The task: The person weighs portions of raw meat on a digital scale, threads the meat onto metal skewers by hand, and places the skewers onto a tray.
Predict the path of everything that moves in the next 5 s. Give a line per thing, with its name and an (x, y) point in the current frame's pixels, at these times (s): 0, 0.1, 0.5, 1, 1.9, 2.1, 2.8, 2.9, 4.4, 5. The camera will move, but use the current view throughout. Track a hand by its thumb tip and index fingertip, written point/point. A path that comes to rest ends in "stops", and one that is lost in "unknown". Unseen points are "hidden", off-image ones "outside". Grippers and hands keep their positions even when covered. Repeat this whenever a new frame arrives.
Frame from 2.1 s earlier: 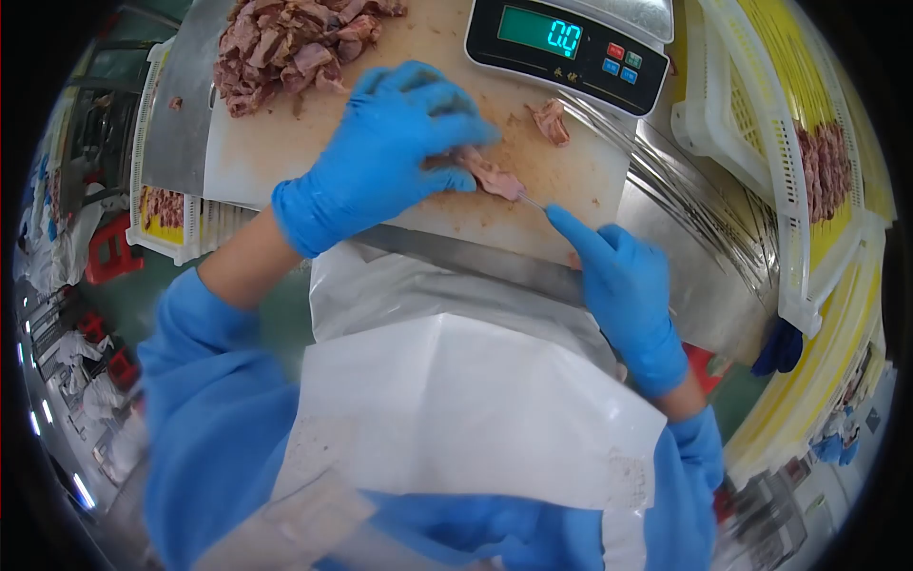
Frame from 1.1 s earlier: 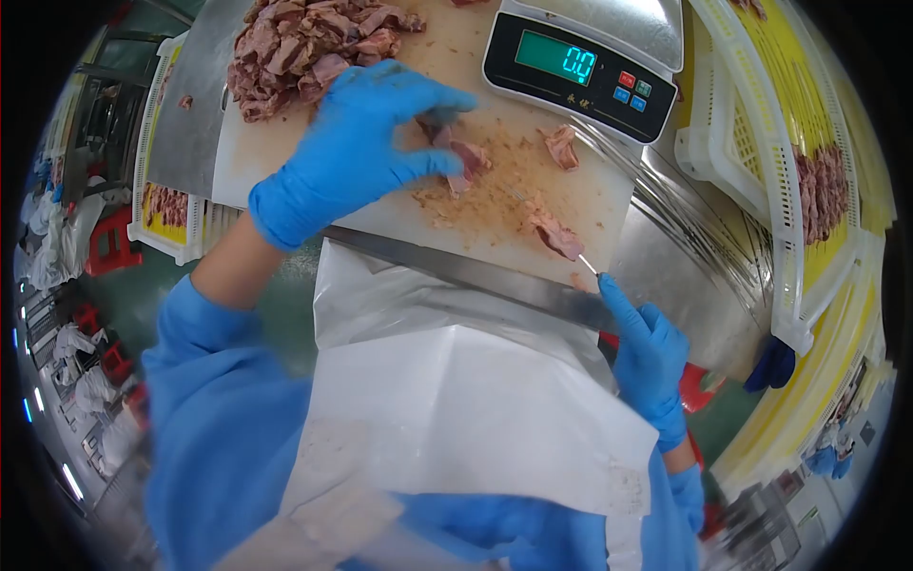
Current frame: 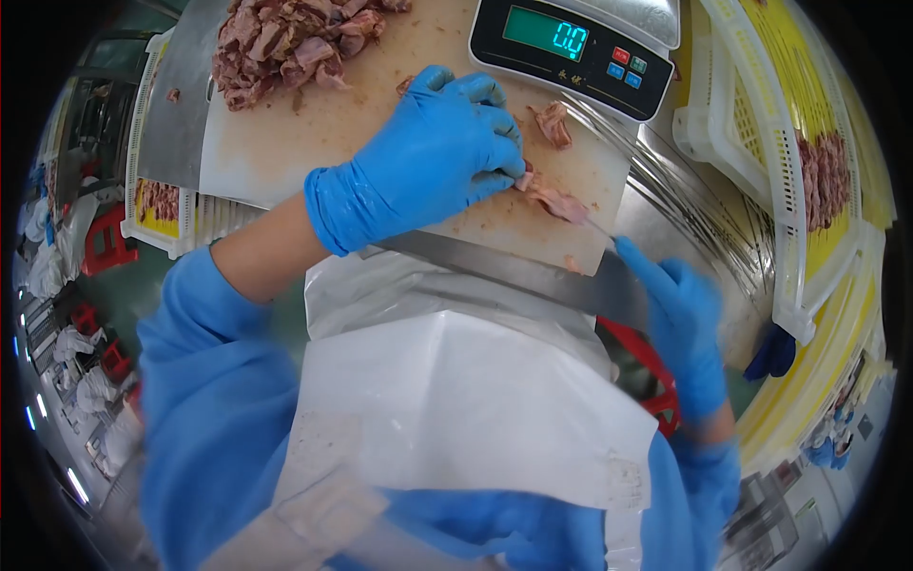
metal skewer: (568, 208) (537, 186) (615, 224) (614, 193) (488, 56) (534, 4) outside outside hidden hidden
metal skewer: hidden hidden hidden hidden hidden hidden hidden hidden (648, 171) (636, 218)
pale raw meat piece: (561, 204) (547, 190) (637, 258) (634, 234) (550, 148) (612, 130) hidden hidden hidden hidden
red raw meat piece: (524, 177) (522, 177) (614, 226) (614, 204) hidden hidden hidden hidden hidden hidden
small raw meat piece: (552, 124) (552, 124) (555, 126) (564, 128) (432, 4) outside hidden hidden hidden hidden
raw meat piece: hidden hidden hidden hidden (408, 86) (408, 86) (408, 86) (408, 86) (408, 86) (526, 150)
left hand: (504, 178)/(509, 169) (502, 176)/(504, 166) (535, 124)/(553, 111) (546, 124)/(550, 115) outside/(546, 44) outside/(518, 17) outside outside outside (522, 143)/(538, 120)
right hand: (656, 289)/(623, 238) (618, 258)/(581, 206) (660, 313)/(647, 271) (660, 289)/(657, 247) (588, 256)/(576, 182) (641, 240)/(640, 146) (782, 31)/(772, 10) unknown

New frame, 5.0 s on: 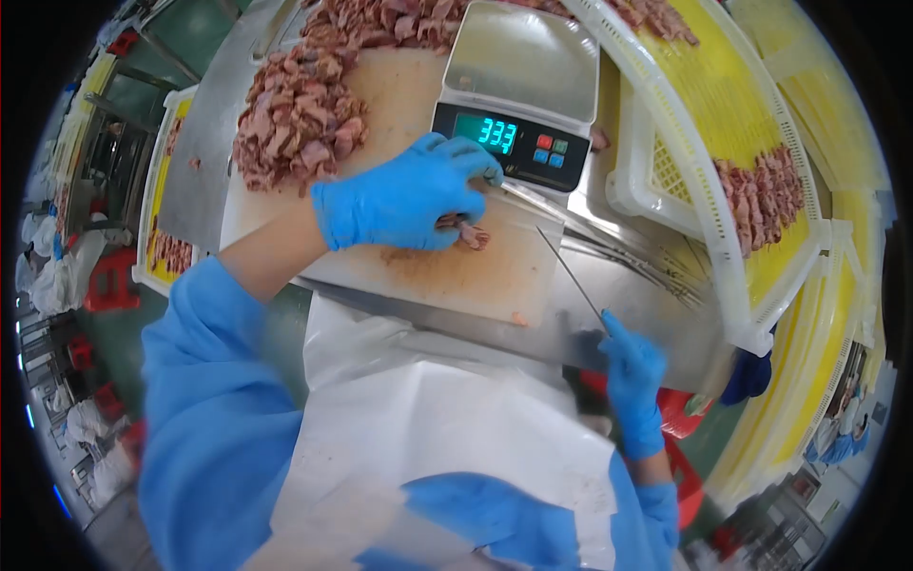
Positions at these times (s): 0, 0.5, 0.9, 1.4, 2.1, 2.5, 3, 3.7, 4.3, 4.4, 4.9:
metal skewer: (572, 274) (515, 319) (490, 294) (445, 269) (504, 250) (465, 225) (507, 258) (502, 267) (440, 225) (438, 220) (420, 150)
raw meat piece: (468, 233) (462, 282) (448, 271) (451, 273) (518, 267) (479, 236) (531, 284) (520, 289) (463, 242) (461, 241) (472, 210)
raw meat piece: hidden (454, 216) (454, 216) (454, 216) (457, 219) (448, 215) (511, 259) (502, 267) (444, 226) (445, 224) hidden
raw meat piece: hidden (436, 201) (436, 201) (436, 201) (436, 201) (436, 201) (435, 207) (413, 224) (412, 221) (410, 216) (345, 94)
left hand: (464, 227)/(475, 209) (442, 284)/(450, 271) (433, 276)/(438, 259) (431, 266)/(437, 252) (433, 220)/(447, 207) (420, 219)/(433, 205) (422, 211)/(431, 190) (406, 220)/(409, 203) (411, 227)/(417, 213) (409, 217)/(416, 193) (417, 72)/(398, 146)
right hand: (616, 349)/(605, 314) (579, 377)/(557, 347) (564, 353)/(532, 321) (514, 320)/(475, 283) (580, 319)/(551, 283) (549, 278)/(505, 243) (582, 330)/(553, 295) (576, 330)/(546, 296) (513, 283)/(480, 249) (512, 278)/(485, 248) (535, 287)/(506, 222)

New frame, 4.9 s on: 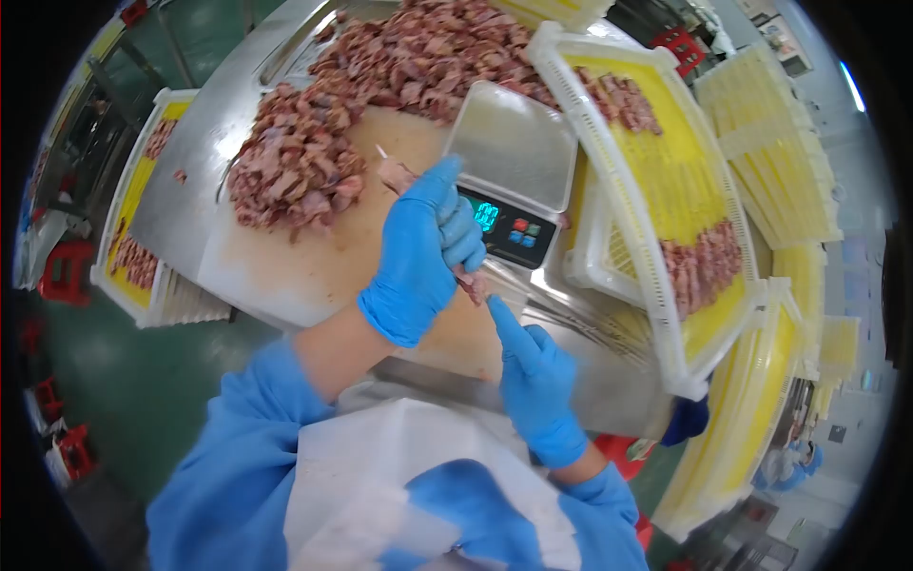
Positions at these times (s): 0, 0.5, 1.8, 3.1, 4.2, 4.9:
metal skewer: (432, 228) (635, 106) hidden hidden hidden hidden
left hand: (443, 160)/(418, 223) (440, 28)/(478, 45) (416, 121)/(431, 100) outside (420, 85)/(430, 72) (472, 96)/(479, 88)
right hand: (509, 349)/(495, 297) (666, 164)/(656, 134) (587, 328)/(591, 306) (585, 324)/(590, 310) (591, 324)/(595, 310) (596, 330)/(599, 313)

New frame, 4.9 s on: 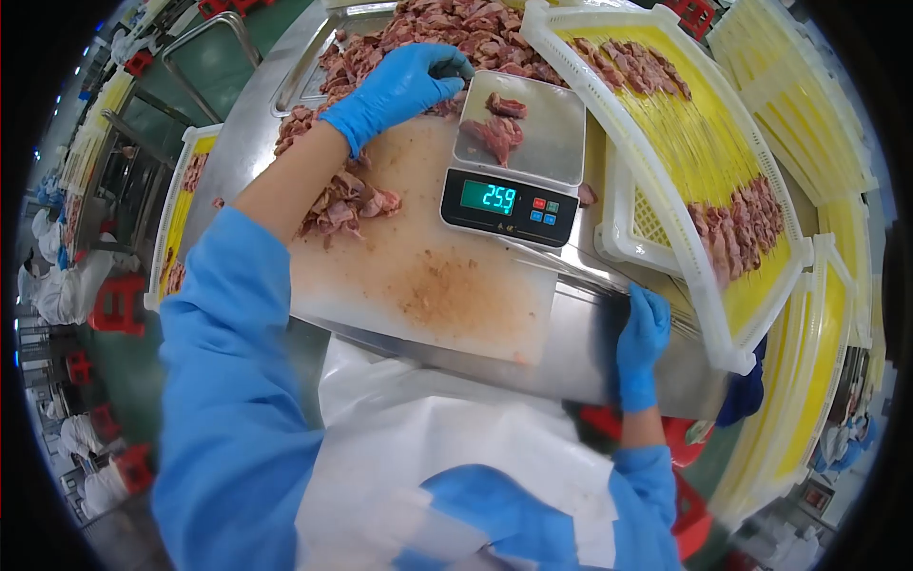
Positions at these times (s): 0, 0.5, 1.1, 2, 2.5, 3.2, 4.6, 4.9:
metal skewer: hidden (576, 245) (575, 267) (584, 270) (580, 268) (522, 342) (433, 299) (539, 343)
long raw meat piece: (486, 138) (486, 138) (486, 138) (486, 138) (499, 141) (453, 298) (430, 304) (542, 350)
left hand: (463, 86)/(470, 78) (506, 149)/(506, 132) outside (442, 106)/(501, 78) (482, 137)/(528, 124) (434, 306)/(440, 292) (416, 302)/(422, 291) (467, 287)/(468, 270)
right hand: (633, 304)/(633, 286) (638, 304)/(636, 282) (638, 301)/(638, 281) (641, 304)/(644, 284) (613, 336)/(612, 311) (570, 405)/(549, 371) (487, 341)/(451, 310) (589, 396)/(562, 363)

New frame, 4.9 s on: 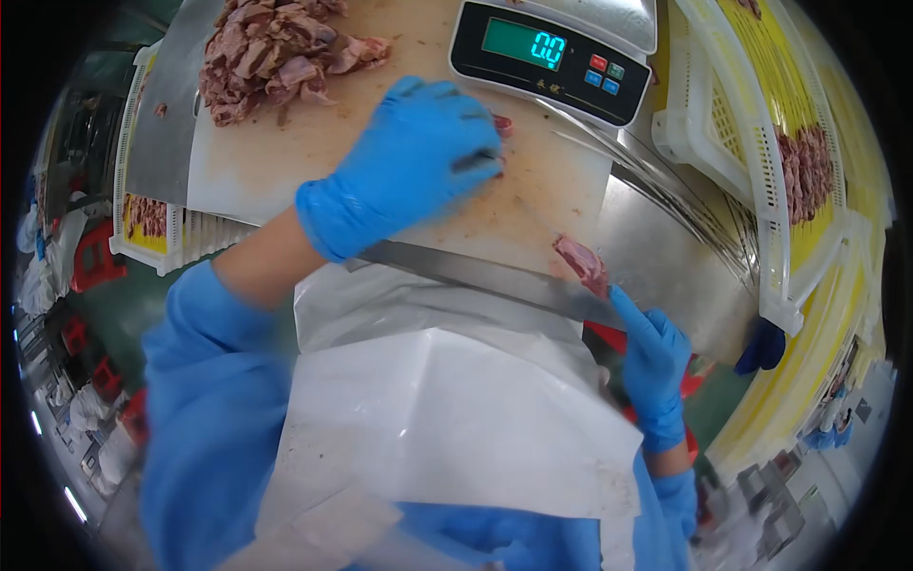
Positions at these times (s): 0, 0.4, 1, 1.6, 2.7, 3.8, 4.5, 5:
metal skewer: (564, 247) (537, 200) (545, 191) (560, 159) (515, 43) (775, 24) hidden hidden
dark red meat piece: (501, 124) (501, 124) (495, 119) (497, 110) outside hidden hidden hidden
long raw meat piece: (582, 263) (570, 223) (576, 206) (599, 175) (623, 86) hidden hidden hidden
pale raw meat piece: (498, 164) (481, 158) (551, 182) (569, 154) hidden hidden hidden hidden
left hand: (487, 167)/(491, 142) (455, 164)/(470, 142) (471, 123)/(481, 103) (472, 111)/(474, 102) outside outside unknown
right hand: (636, 331)/(612, 286) (633, 286)/(609, 242) (633, 264)/(595, 218) (662, 233)/(623, 184) (655, 208)/(653, 116) (808, 60)/(799, 31) (759, 257)/(769, 216) (690, 244)/(701, 204)

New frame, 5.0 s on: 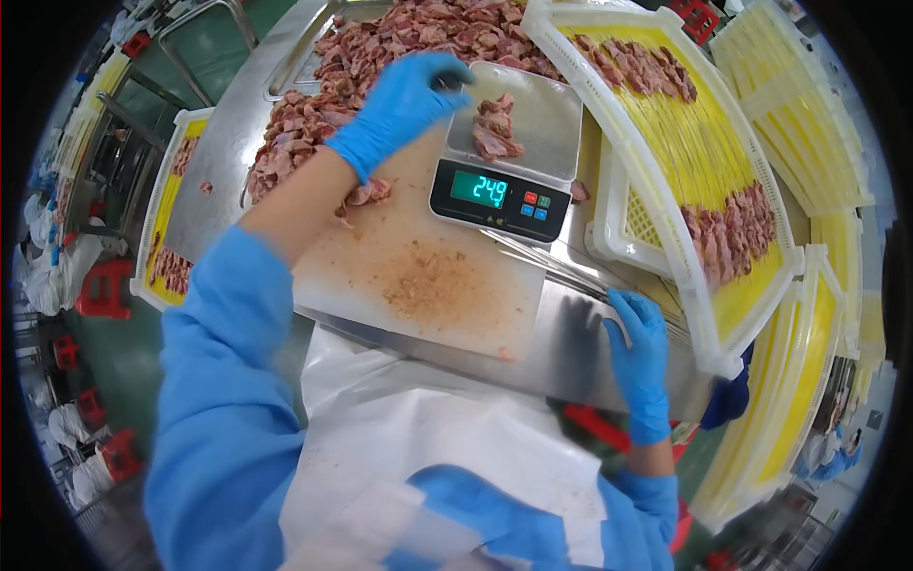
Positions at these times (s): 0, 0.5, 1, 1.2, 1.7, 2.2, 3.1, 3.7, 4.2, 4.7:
raw meat piece: (496, 143) (496, 143) (496, 143) (496, 143) (496, 143) (496, 143) (496, 143) (496, 143) (496, 143) (461, 237)
raw meat piece: hidden hidden hidden hidden hidden hidden (357, 107) (486, 118) (484, 132) (452, 235)
left hand: (463, 96)/(466, 80) (501, 112)/(501, 102) (498, 60)/(486, 53) outside (471, 68)/(463, 45) (518, 91)/(490, 54) (354, 123)/(374, 100) (478, 114)/(491, 96) (492, 103)/(537, 99) (454, 256)/(466, 250)
right hand: (610, 322)/(613, 290) (605, 302)/(611, 281) (610, 302)/(614, 284) (610, 300)/(612, 285) (611, 298)/(615, 283) (622, 308)/(623, 295) (627, 317)/(630, 301) (625, 316)/(628, 300) (627, 319)/(630, 302) (617, 328)/(619, 313)

